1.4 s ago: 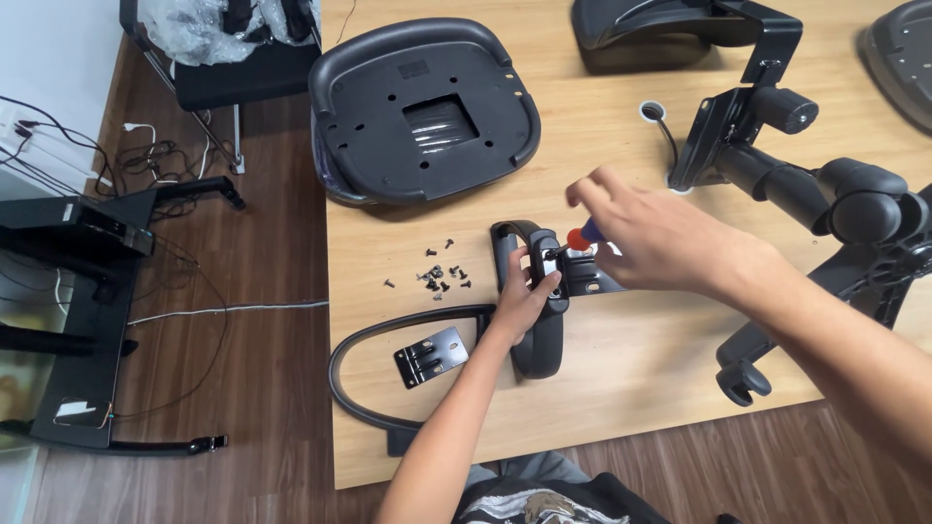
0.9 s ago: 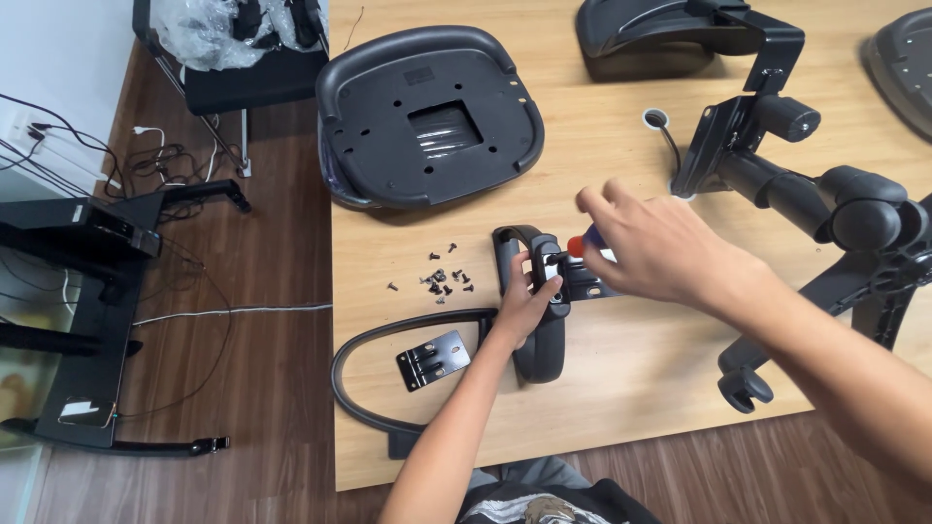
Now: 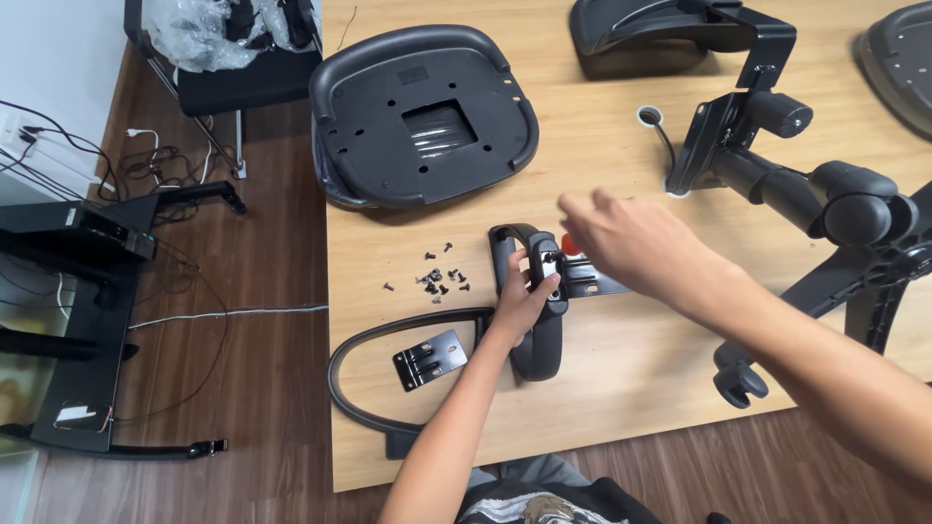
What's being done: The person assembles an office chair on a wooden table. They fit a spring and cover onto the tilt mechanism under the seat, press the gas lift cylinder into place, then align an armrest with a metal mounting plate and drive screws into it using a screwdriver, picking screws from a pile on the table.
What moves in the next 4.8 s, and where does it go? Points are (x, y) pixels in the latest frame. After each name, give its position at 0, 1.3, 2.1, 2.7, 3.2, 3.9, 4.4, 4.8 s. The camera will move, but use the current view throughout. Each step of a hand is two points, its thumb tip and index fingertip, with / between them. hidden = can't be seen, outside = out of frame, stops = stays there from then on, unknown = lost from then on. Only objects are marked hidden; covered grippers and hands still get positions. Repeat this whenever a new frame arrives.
red and blue screwdriver: (571, 243) (582, 240) (582, 242) (571, 238) (581, 229) (586, 227) (592, 230) (580, 230)
left hand: (556, 276)/(533, 251) (555, 276)/(532, 251) (557, 276)/(534, 251) (560, 277)/(537, 251) (582, 301)/(536, 247) (582, 304)/(551, 245) (581, 299)/(548, 245) (570, 300)/(536, 244)
right hand: (563, 233)/(581, 218) (576, 212)/(603, 205) (587, 242)/(599, 217) (568, 238)/(587, 220) (583, 242)/(597, 217) (570, 243)/(603, 224) (584, 241)/(613, 221) (581, 232)/(602, 213)

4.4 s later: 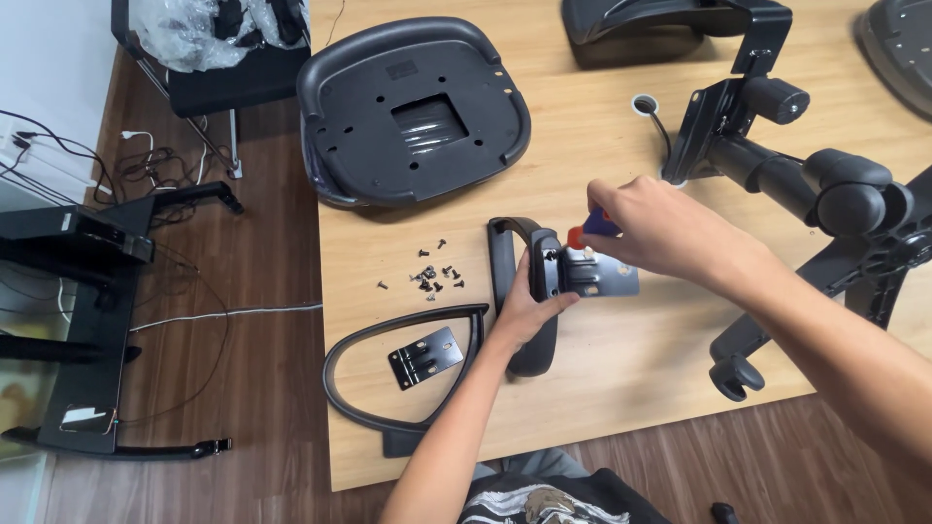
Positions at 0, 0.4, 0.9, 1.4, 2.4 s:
red and blue screwdriver: (581, 234) (569, 234) (588, 216) (577, 300) (581, 323)
left hand: (579, 298)/(545, 242) (568, 299)/(533, 242) (539, 283)/(518, 244) (534, 283)/(511, 248) (586, 279)/(555, 250)
right hand: (578, 241)/(608, 219) (576, 231)/(597, 210) (601, 226)/(617, 222) (575, 303)/(579, 290) (458, 247)/(455, 244)

